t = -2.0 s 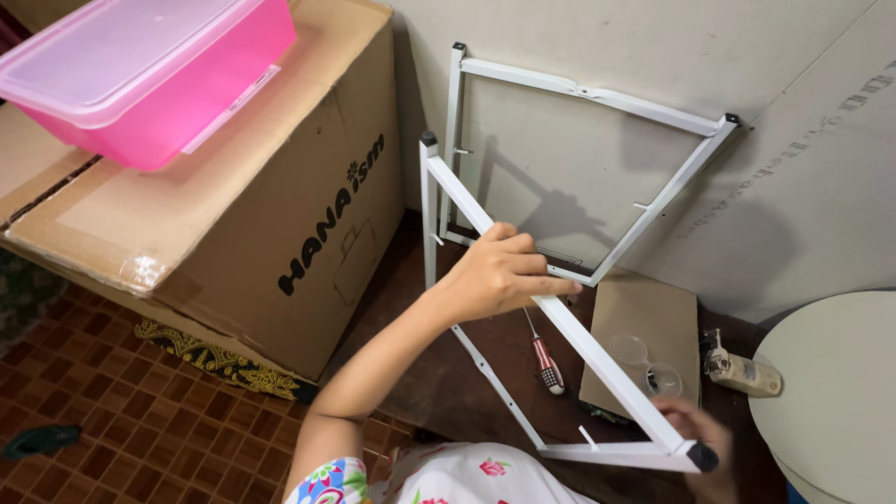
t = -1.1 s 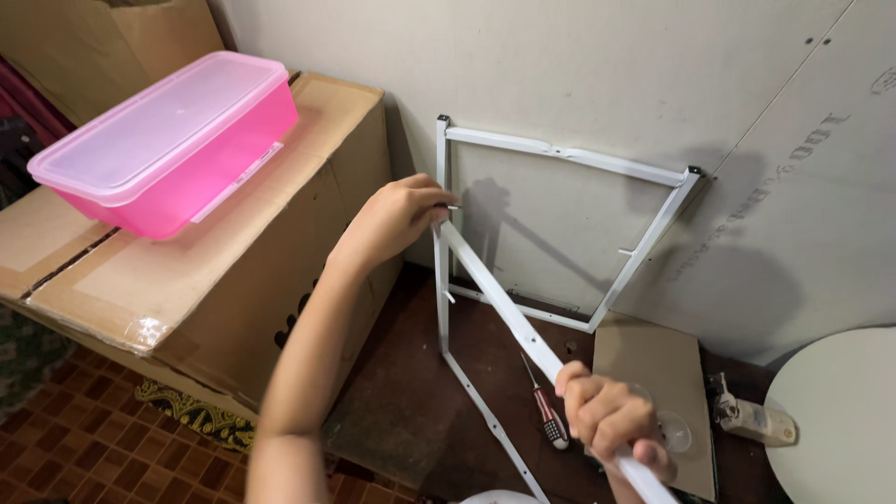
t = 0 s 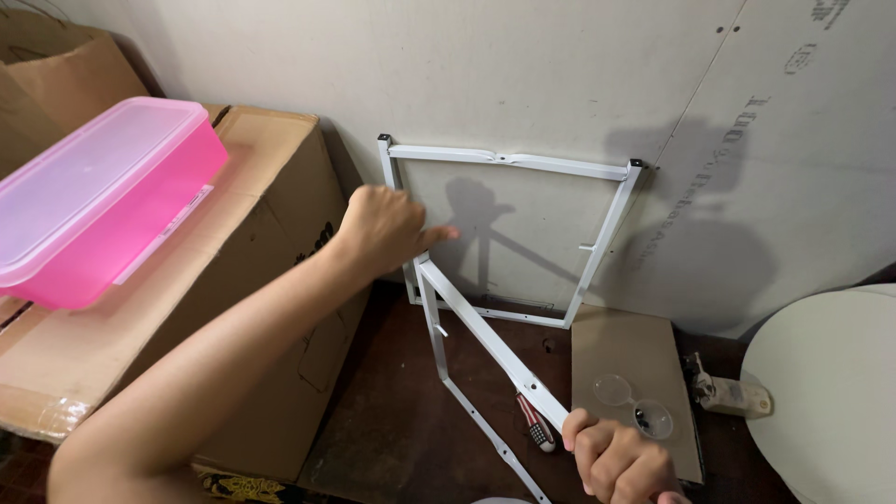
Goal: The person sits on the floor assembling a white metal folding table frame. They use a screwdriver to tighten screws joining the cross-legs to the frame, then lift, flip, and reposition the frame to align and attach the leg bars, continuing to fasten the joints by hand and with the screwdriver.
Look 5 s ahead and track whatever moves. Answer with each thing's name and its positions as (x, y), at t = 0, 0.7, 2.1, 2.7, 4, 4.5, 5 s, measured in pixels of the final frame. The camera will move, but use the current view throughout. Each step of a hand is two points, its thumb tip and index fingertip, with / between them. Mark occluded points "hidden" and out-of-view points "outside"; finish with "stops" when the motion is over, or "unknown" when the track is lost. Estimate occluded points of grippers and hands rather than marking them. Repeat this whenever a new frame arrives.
white metal table frame: (521, 375) (531, 369) (537, 369) stops
left hand: (449, 238)/(398, 242) (445, 231)/(431, 224) (424, 248)/(437, 239) (434, 244)/(431, 232) (432, 251)/(439, 239) (425, 248)/(437, 242) (458, 240)/(414, 244)
right hand: (664, 503)/outside (687, 489)/(646, 497) (690, 488)/(653, 498) (691, 487)/(655, 497) (697, 494)/(660, 501) stops

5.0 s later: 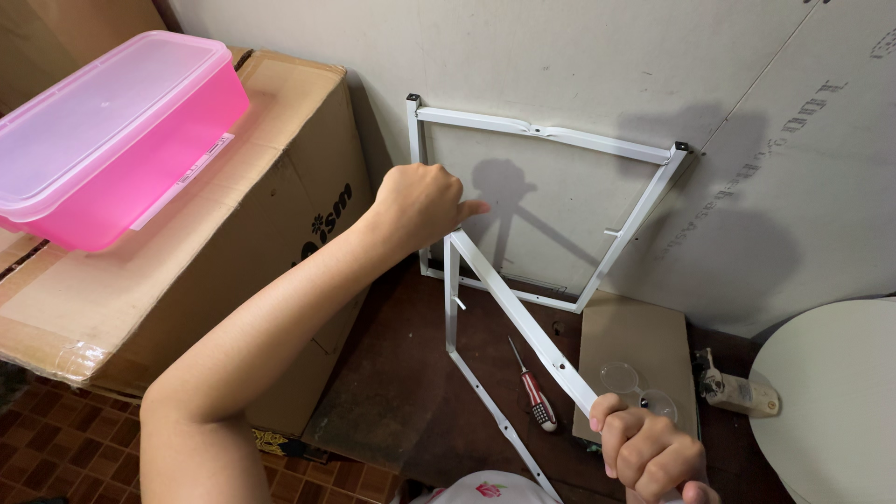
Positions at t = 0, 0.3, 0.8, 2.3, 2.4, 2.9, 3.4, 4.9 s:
white metal table frame: (552, 357) (552, 358) (550, 359) (537, 343) (541, 351) (572, 365) (594, 405) (587, 393)
black screw-in foot cap: (454, 213) (456, 214) hidden (596, 385) (607, 381) (648, 365) (677, 354) hidden
left hand: (478, 213)/(431, 214) (454, 227)/(461, 211) (444, 209)/(434, 220) (587, 387)/(607, 365) (604, 413)/(631, 391) (645, 422)/(675, 415) (614, 394)/(618, 360) (599, 374)/(577, 367)
right hand: (696, 490)/(656, 493) (697, 493)/(655, 496) (693, 496)/(651, 500) (671, 468)/(648, 452) (661, 454)/(651, 416) (647, 411)/(637, 393) (685, 368)/(688, 358) outside

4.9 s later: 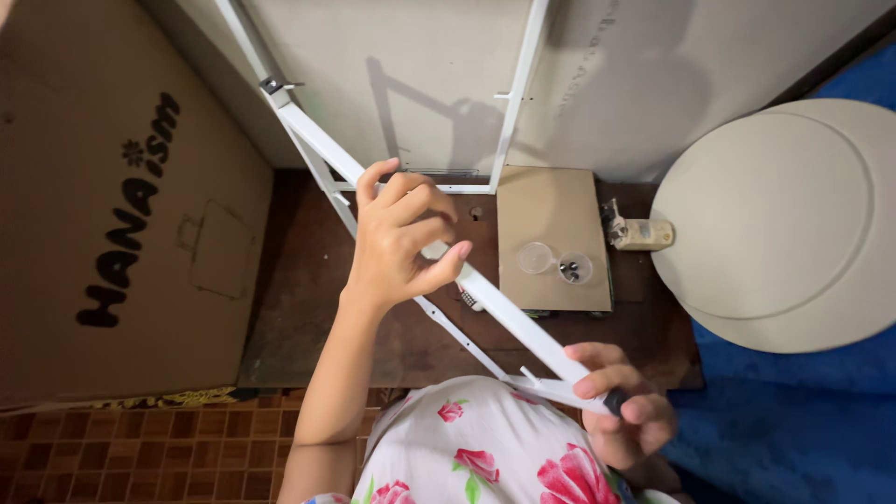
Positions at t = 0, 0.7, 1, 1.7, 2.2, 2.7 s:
white metal table frame: (455, 269) (387, 308) (349, 283) (367, 211) (407, 211) (437, 243)
left hand: (465, 248)/(441, 245) (199, 354)/(151, 318) (237, 438)/(238, 411) (410, 422)/(416, 389) (517, 401)/(510, 387) (343, 202)/(303, 184)
right hand: (613, 429)/(635, 401) (736, 297)/(717, 272) (543, 88)/(525, 90) outside (268, 35)/(269, 63) (286, 81)/(277, 102)

